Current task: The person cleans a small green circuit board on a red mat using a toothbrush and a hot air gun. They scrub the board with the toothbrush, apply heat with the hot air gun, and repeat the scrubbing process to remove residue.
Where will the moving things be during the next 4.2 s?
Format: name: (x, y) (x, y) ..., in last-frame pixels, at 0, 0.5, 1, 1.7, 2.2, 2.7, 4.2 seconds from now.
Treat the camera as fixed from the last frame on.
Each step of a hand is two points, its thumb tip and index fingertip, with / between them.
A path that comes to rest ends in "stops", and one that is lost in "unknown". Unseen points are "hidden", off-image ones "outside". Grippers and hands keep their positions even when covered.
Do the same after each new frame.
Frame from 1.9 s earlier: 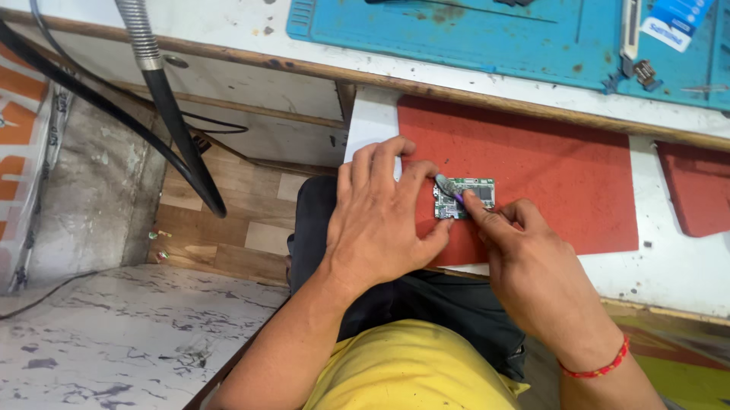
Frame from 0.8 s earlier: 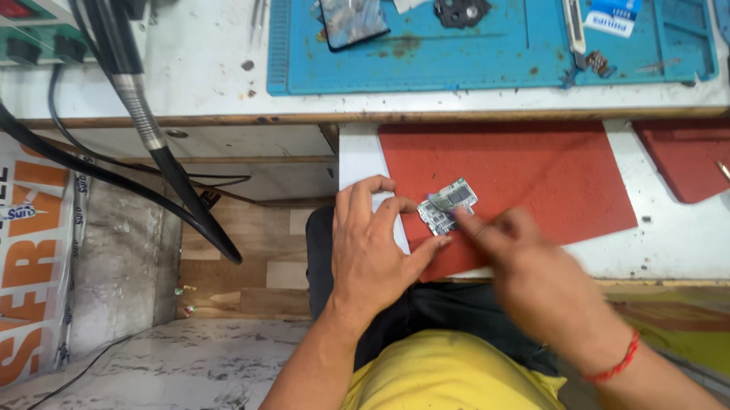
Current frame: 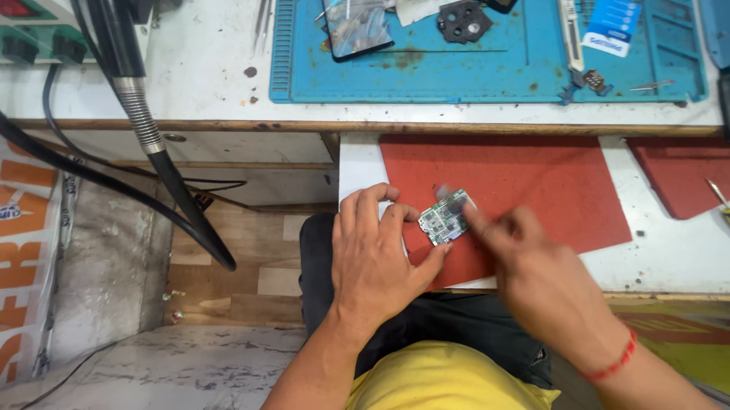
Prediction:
small green circuit board: (447, 218) (443, 215) (444, 212) (448, 214) (439, 190) (438, 184) (441, 189)
purple and teal toothbrush: (459, 206) (460, 211) (448, 221) (467, 231) (452, 224) (444, 196) (456, 170)
left hand: (442, 249)/(412, 218) (438, 244)/(408, 216) (440, 241)/(409, 203) (439, 240)/(421, 198) (435, 229)/(408, 190) (429, 222)/(399, 192) (431, 223)/(401, 192)
right hand: (506, 259)/(464, 200) (508, 256)/(468, 205) (505, 262)/(458, 217) (524, 264)/(482, 215) (506, 267)/(460, 221) (497, 234)/(453, 191) (497, 200)/(464, 165)

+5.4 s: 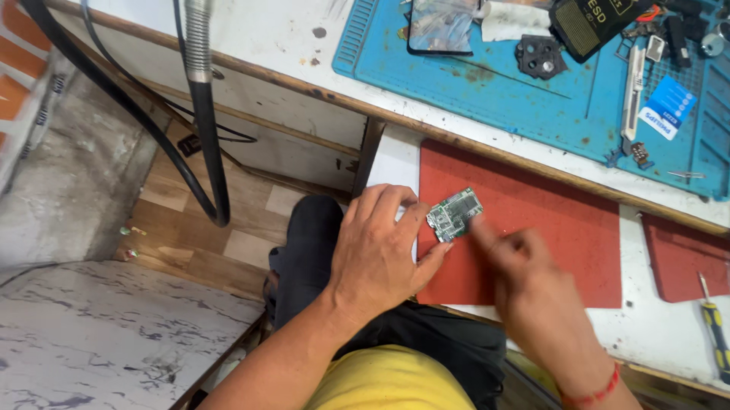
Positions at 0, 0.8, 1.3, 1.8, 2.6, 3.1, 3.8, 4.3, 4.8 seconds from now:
small green circuit board: (454, 214) (455, 213) (450, 210) (458, 215) (458, 215) (458, 215) (447, 222) (434, 225) (440, 226)
purple and teal toothbrush: (470, 220) (461, 242) (458, 235) (569, 226) (560, 210) stops
black hot air gun with hose: (197, 11) (197, 11) (197, 11) (197, 11) (448, 313) (389, 274) (372, 266) (361, 266) (363, 259)
left hand: (443, 248)/(425, 210) (444, 249)/(424, 207) (442, 246)/(427, 199) (266, 81)/(185, 31) (416, 319)/(407, 273) (413, 246)/(419, 236) (400, 239)/(401, 226) (394, 241)/(394, 220) (396, 233)/(398, 213)
right hand: (505, 273)/(477, 223) (501, 296)/(467, 238) (493, 279)/(465, 234) (570, 246)/(580, 226) (471, 287)/(488, 241) (427, 303)/(445, 247) (477, 254)/(474, 200) (487, 242)/(473, 199) (490, 241)/(478, 203)

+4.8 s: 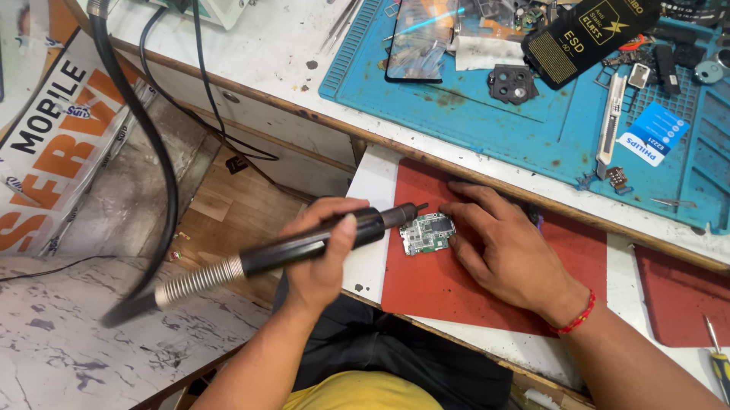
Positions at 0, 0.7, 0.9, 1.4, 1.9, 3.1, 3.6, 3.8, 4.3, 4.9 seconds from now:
black hot air gun with hose: (322, 243) (313, 237) (315, 242) (325, 247) (324, 254) (325, 245) (333, 255) (330, 250) (321, 251) (334, 257)
left hand: (350, 222)/(361, 208) (346, 215)/(358, 207) (351, 219)/(355, 206) (365, 226)/(369, 214) (364, 235)/(365, 216) (360, 231)/(364, 216) (375, 249)/(375, 223) (369, 241)/(370, 221) (359, 231)/(357, 215) (374, 251)/(374, 231)
right hand: (456, 243)/(445, 207) (454, 234)/(449, 198) (452, 235)/(444, 200) (451, 230)/(446, 192) (452, 235)/(447, 198) (450, 238)/(446, 203) (449, 237)/(445, 203) (449, 236)/(443, 202) (448, 236)/(444, 201) (454, 236)/(452, 204)

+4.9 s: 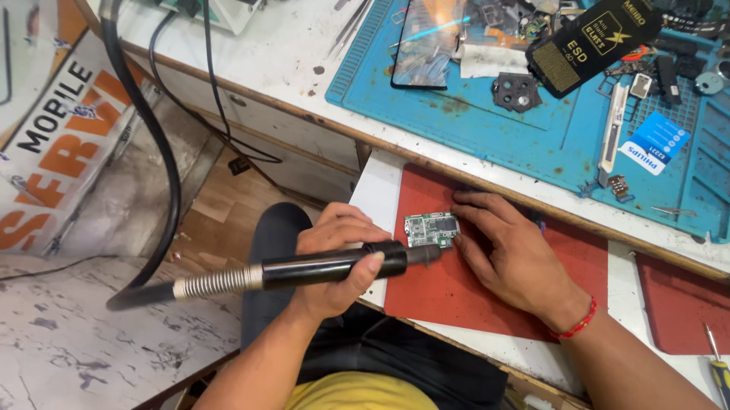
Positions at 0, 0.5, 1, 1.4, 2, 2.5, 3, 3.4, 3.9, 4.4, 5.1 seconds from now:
black hot air gun with hose: (340, 265) (323, 249) (333, 261) (327, 256) (323, 253) (320, 250) (332, 259) (329, 256) (329, 262) (328, 269) (324, 261)
left hand: (381, 259)/(379, 239) (358, 231)/(357, 215) (378, 261)/(373, 234) (365, 241)/(364, 226) (362, 236)/(357, 221) (358, 233)/(355, 218) (375, 254)/(374, 233) (371, 245)/(366, 225) (370, 253)/(369, 231) (373, 264)/(371, 239) (368, 248)/(363, 229)

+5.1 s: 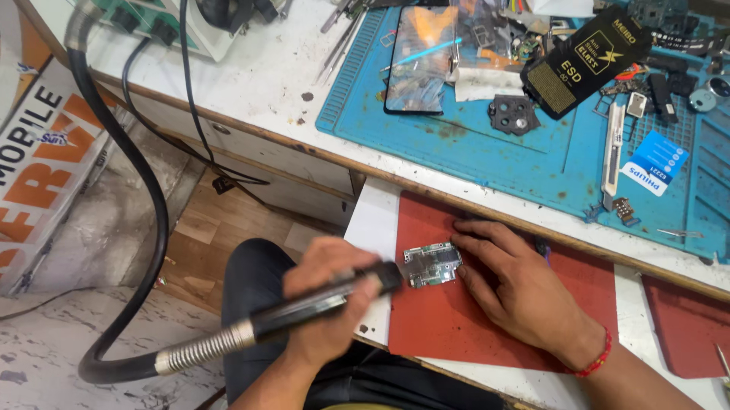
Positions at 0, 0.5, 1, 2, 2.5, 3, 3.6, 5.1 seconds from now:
left hand: (378, 285)/(372, 262) (369, 269)/(360, 251) (370, 270)/(361, 250) (373, 277)/(372, 255) (383, 293)/(378, 269) (381, 292)/(378, 274) (367, 272)/(365, 253) (372, 282)/(366, 260)
right hand: (463, 272)/(454, 236) (458, 271)/(451, 237) (458, 273)/(451, 241) (477, 343)/(468, 309) (479, 348)/(471, 304) (479, 283)/(470, 226) (461, 272)/(453, 238) (469, 270)/(455, 231)

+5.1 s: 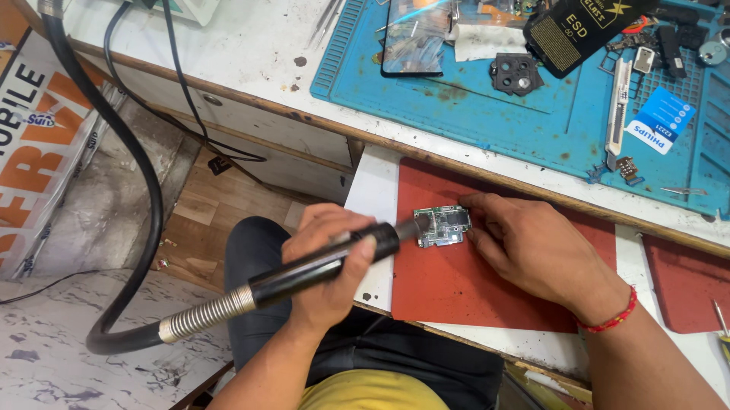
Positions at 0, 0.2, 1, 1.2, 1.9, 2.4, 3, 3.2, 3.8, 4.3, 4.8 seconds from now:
left hand: (373, 247)/(367, 225) (390, 258)/(382, 232) (379, 242)/(372, 220) (380, 237)/(372, 215) (379, 238)/(370, 217) (384, 247)/(376, 223) (376, 238)/(371, 219) (385, 241)/(375, 219) (381, 242)/(373, 224) (380, 245)/(374, 227) (387, 253)/(381, 228)
right hand: (473, 234)/(458, 195) (470, 235)/(458, 198) (467, 238)/(458, 208) (465, 240)/(453, 209) (471, 237)/(460, 201) stops

